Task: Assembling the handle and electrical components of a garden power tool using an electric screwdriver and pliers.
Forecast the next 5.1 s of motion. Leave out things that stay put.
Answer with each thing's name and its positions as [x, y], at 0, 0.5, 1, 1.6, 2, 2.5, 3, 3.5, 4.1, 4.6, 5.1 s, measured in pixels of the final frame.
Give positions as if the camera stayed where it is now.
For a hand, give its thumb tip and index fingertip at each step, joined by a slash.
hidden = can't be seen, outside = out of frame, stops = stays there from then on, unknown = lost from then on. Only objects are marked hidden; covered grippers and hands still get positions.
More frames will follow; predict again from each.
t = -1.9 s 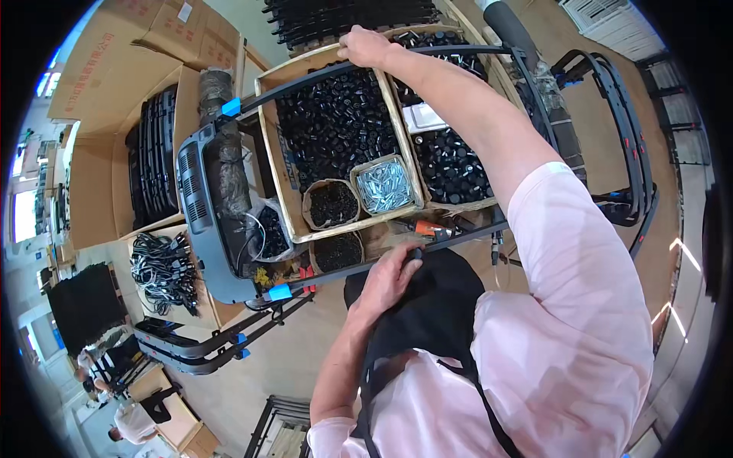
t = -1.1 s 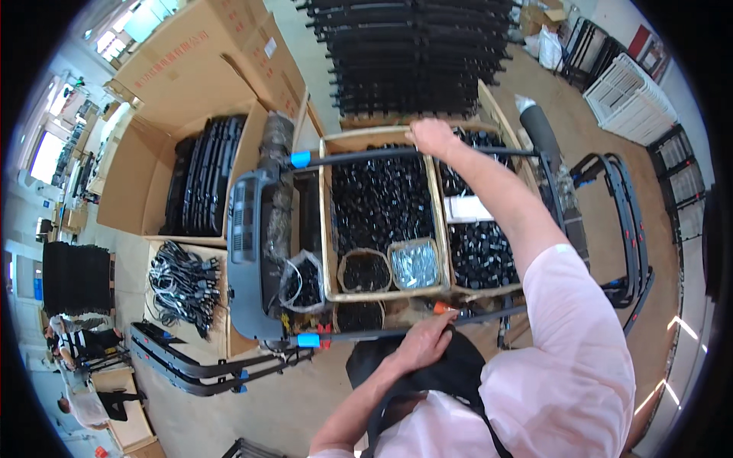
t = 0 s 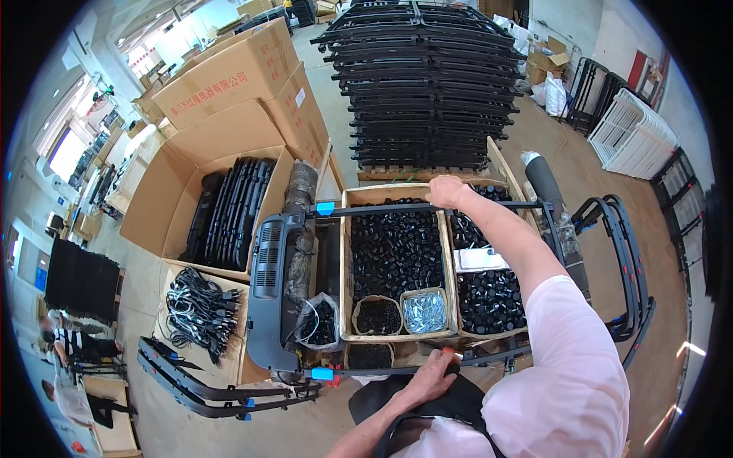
right hand: [426, 200]/[434, 194] [427, 200]/[435, 192] [449, 198]/[451, 195] [443, 195]/[443, 193] [436, 198]/[438, 195] [424, 196]/[437, 192] [424, 195]/[438, 191] [443, 208]/[446, 198] [439, 210]/[447, 198] [427, 204]/[436, 200] [441, 211]/[442, 203]

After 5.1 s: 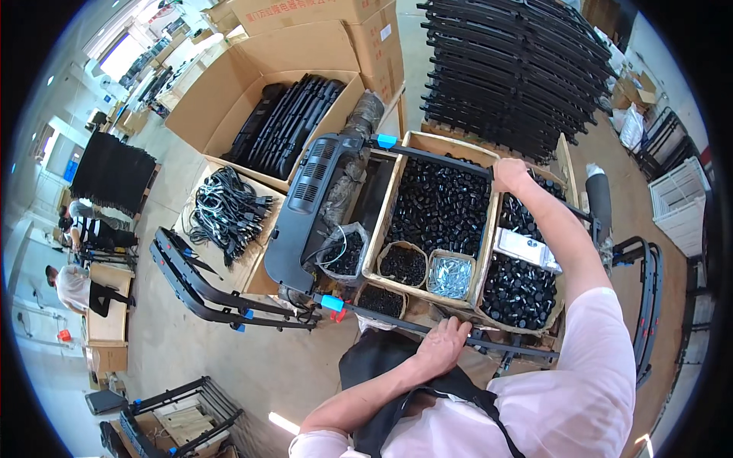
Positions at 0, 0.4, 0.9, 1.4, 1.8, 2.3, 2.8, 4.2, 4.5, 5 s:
black tubular frame with vented plastic housing and blue clips: [419, 235] [420, 234] [417, 233] [425, 232] [407, 243] stops
left hand: [463, 347]/[467, 328] [468, 350]/[463, 337] [463, 341]/[464, 332] [471, 343]/[465, 329] [390, 323]/[390, 317] [353, 296]/[368, 300] stops
right hand: [499, 184]/[503, 177] [489, 164]/[501, 171] [499, 173]/[502, 166] [492, 175]/[502, 166] [469, 338]/[475, 325] [466, 353]/[486, 348] [479, 349]/[484, 347] [480, 349]/[483, 346] [483, 344]/[488, 344] [457, 344]/[471, 333]

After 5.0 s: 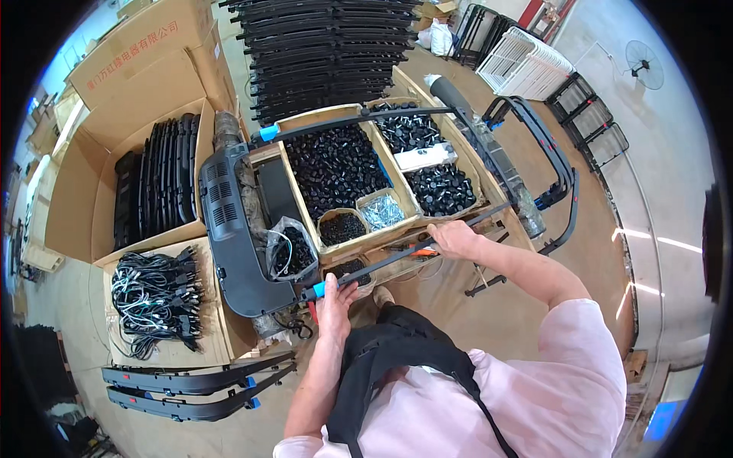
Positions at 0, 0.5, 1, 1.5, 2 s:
black tubular frame with vented plastic housing and blue clips: [340, 203] [342, 200] [331, 198] [326, 213] [266, 208]
left hand: [329, 276]/[340, 278] [323, 284]/[334, 281] [319, 288]/[326, 284] [322, 278]/[327, 277] [291, 344]/[295, 324]
right hand: [434, 249]/[436, 233] [431, 244]/[430, 231] [370, 169]/[374, 166] [317, 123]/[327, 126] [345, 0]/[348, 11]

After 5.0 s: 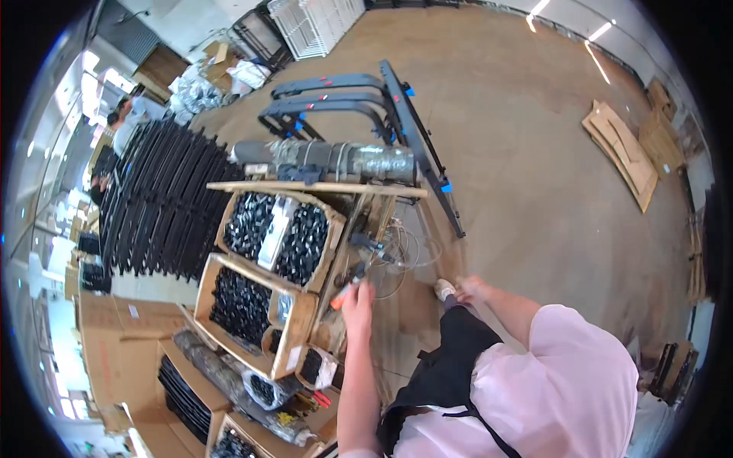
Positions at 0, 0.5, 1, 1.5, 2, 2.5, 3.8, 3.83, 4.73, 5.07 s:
black U-shaped tubular frame with red switch and blue clips: [421, 147] [416, 141] [414, 143] [269, 271] [275, 323] [287, 308] [289, 300] stops
black power cord with white and green wire ends: hidden hidden hidden hidden hidden hidden [222, 374] [225, 371] [252, 367] [296, 388]
left hand: [363, 286]/[369, 290] [421, 122]/[415, 132] [400, 201]/[395, 206] [277, 379]/[283, 382] [273, 425]/[279, 427] [246, 443]/[247, 446] [227, 384]/[242, 384] [230, 381]/[245, 382] [283, 393]/[282, 387] [225, 379]/[234, 362]
right hand: [453, 280]/[451, 293] [452, 213]/[434, 223] [463, 211]/[456, 219] [402, 200]/[392, 201] [335, 289]/[336, 295] [352, 269]/[354, 279] [192, 346]/[197, 351] [195, 338]/[200, 347] [198, 335]/[211, 336] [298, 403]/[304, 397]

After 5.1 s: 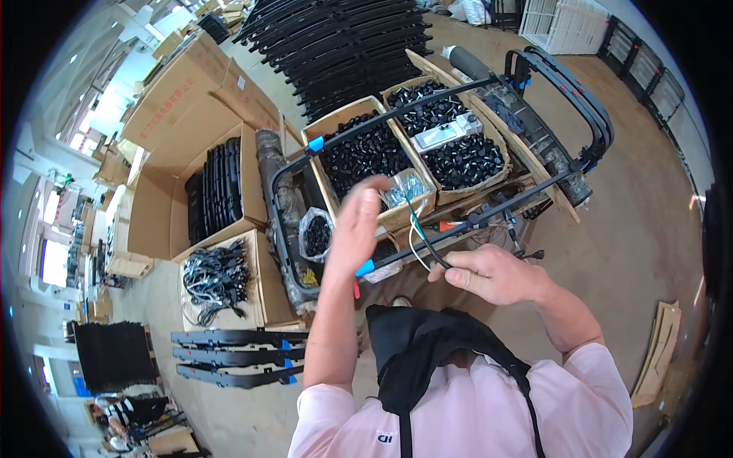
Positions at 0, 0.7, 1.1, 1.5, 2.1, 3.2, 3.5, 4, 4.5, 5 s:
black U-shaped tubular frame with red switch and blue clips: [412, 189] [412, 189] [412, 189] [412, 189] [412, 189] [412, 189] [412, 189] [412, 189] [398, 185] [387, 189]
black power cord with white and green wire ends: [452, 261] [427, 306] [394, 320] [370, 306] [366, 317] [359, 309] [359, 309] [346, 299] [344, 292] [344, 288]
left hand: [372, 192]/[384, 186] [392, 273]/[396, 275] [358, 284]/[364, 288] [354, 301]/[351, 297] [342, 313]/[351, 311] [338, 292]/[348, 293] [338, 294]/[349, 293] [349, 305]/[357, 299] [345, 295]/[359, 295] [349, 292]/[360, 293]
right hand: [450, 275]/[439, 275] [435, 317]/[446, 316] [402, 329]/[415, 327] [379, 321]/[372, 310] [371, 319]/[370, 313] [363, 313]/[364, 308] [364, 313]/[366, 315] [349, 301]/[348, 305] [336, 278]/[346, 277] [335, 270]/[341, 276]

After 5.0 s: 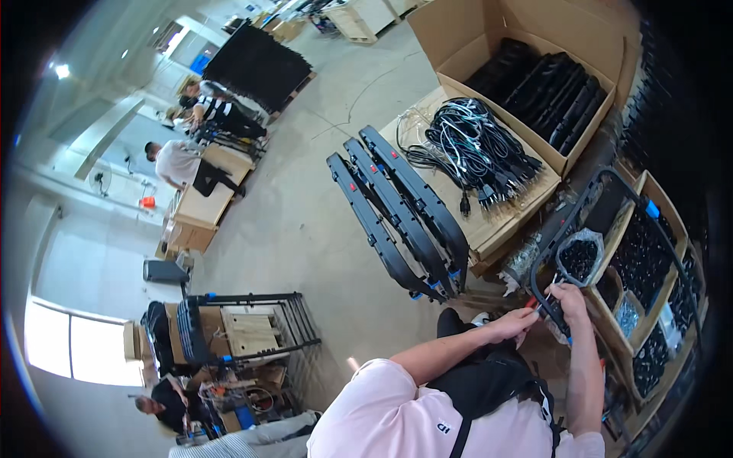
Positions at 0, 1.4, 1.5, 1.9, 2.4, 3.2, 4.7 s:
black power cord with white and green wire ends: [537, 305] [545, 291] [543, 291] [542, 289] [543, 289] [547, 282] [539, 300]
right hand: [551, 286]/[546, 294] [561, 254]/[557, 260] [557, 254]/[555, 258] [554, 253]/[553, 258] [551, 256]/[552, 261] [592, 251]/[593, 252] [536, 312]/[531, 310]

